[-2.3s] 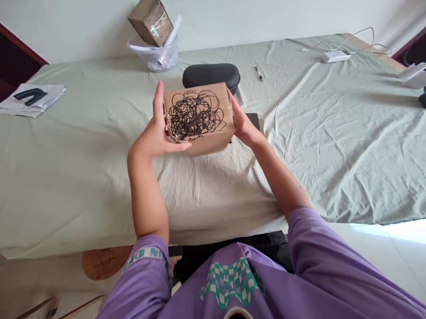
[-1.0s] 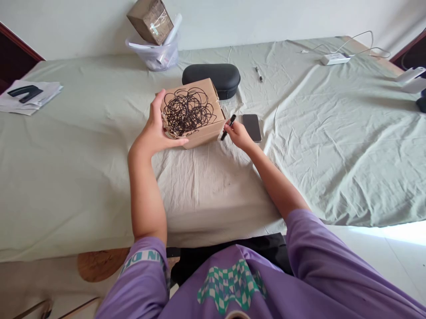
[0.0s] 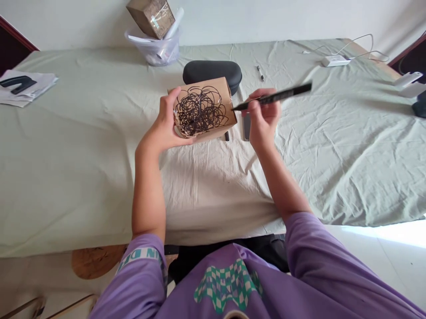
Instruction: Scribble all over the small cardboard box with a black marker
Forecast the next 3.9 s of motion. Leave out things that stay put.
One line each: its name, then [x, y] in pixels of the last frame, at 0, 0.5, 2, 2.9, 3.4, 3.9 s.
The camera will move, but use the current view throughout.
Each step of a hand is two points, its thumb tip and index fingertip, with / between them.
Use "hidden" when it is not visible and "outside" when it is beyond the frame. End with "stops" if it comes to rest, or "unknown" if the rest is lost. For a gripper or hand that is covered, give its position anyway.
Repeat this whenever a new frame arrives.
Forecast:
small scribbled cardboard box: [203, 111] [214, 113] [200, 107] [200, 107] [200, 107] [198, 111]
black marker: [273, 97] [240, 143] [244, 122] [260, 125] [248, 128] [236, 132]
black marker cap: [227, 136] hidden hidden [214, 124] hidden hidden
left hand: [199, 143]/[179, 88] [217, 140]/[199, 94] [183, 121]/[158, 78] [216, 130]/[226, 121] [226, 133]/[231, 131] [189, 135]/[169, 92]
right hand: [251, 99]/[247, 100] [214, 137]/[213, 136] [232, 116]/[236, 112] [235, 114]/[233, 118] [232, 109]/[218, 126] [238, 125]/[229, 118]

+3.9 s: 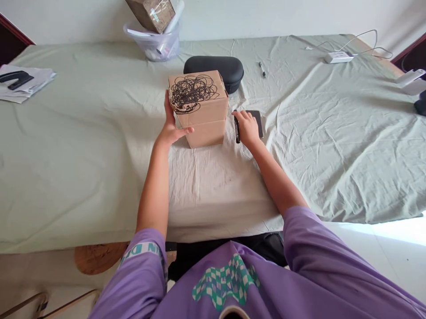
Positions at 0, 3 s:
black marker: [237, 129] [230, 135]
left hand: [191, 132]/[170, 88] [202, 138]/[184, 113]
right hand: [239, 122]/[230, 115] [264, 115]/[260, 123]

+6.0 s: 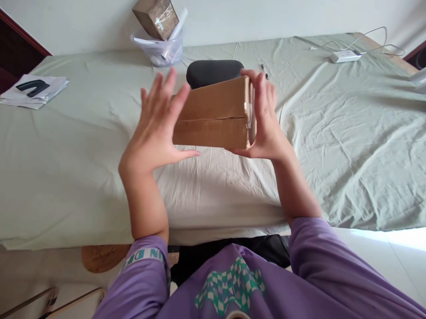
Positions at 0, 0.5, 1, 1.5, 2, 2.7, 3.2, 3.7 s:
small scribbled cardboard box: [212, 115] [204, 103] [209, 103] [215, 113] [228, 90] [220, 73] [211, 98] hidden
right hand: [221, 151]/[243, 65] [241, 152]/[274, 45] [243, 142]/[247, 63] [244, 102]/[233, 86] [268, 89]/[231, 89] [237, 119]/[204, 117] [245, 137]/[243, 81] [226, 126]/[229, 115]

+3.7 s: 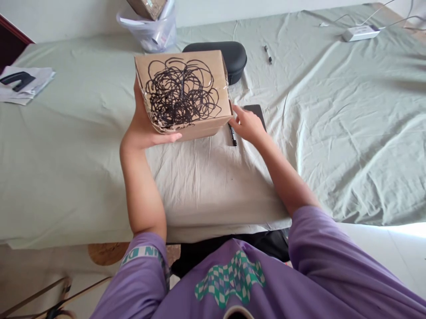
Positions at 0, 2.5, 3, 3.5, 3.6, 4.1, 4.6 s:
small scribbled cardboard box: hidden [225, 116] [224, 114] [223, 114] [219, 107] [181, 100] [183, 101]
black marker: [233, 133] hidden [297, 111] [286, 112] [292, 106] [228, 130] [227, 131]

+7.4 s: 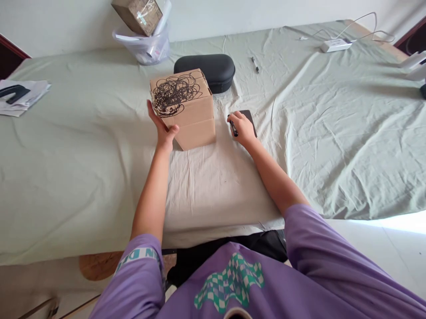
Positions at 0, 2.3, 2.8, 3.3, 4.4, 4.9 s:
small scribbled cardboard box: [184, 108] hidden hidden [191, 103] [199, 110] [194, 108]
black marker: [233, 127] hidden hidden [223, 128] hidden hidden
smartphone: [247, 121] [175, 166] [228, 116] [248, 97] hidden hidden
right hand: [233, 128]/[225, 122] [181, 212]/[168, 151] unknown

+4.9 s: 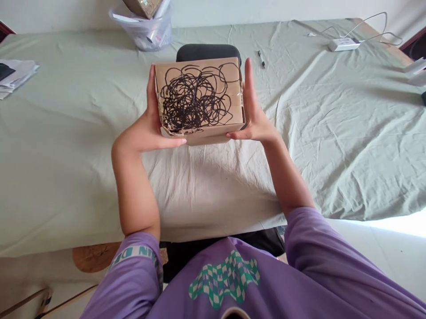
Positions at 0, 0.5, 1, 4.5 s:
small scribbled cardboard box: [200, 100] [189, 106] [190, 112] [223, 71]
left hand: [186, 147]/[156, 62] [188, 173]/[157, 74] [191, 166]/[171, 79] unknown
right hand: [223, 142]/[226, 72] [219, 153]/[229, 53] [217, 158]/[213, 68] [236, 140]/[228, 128]

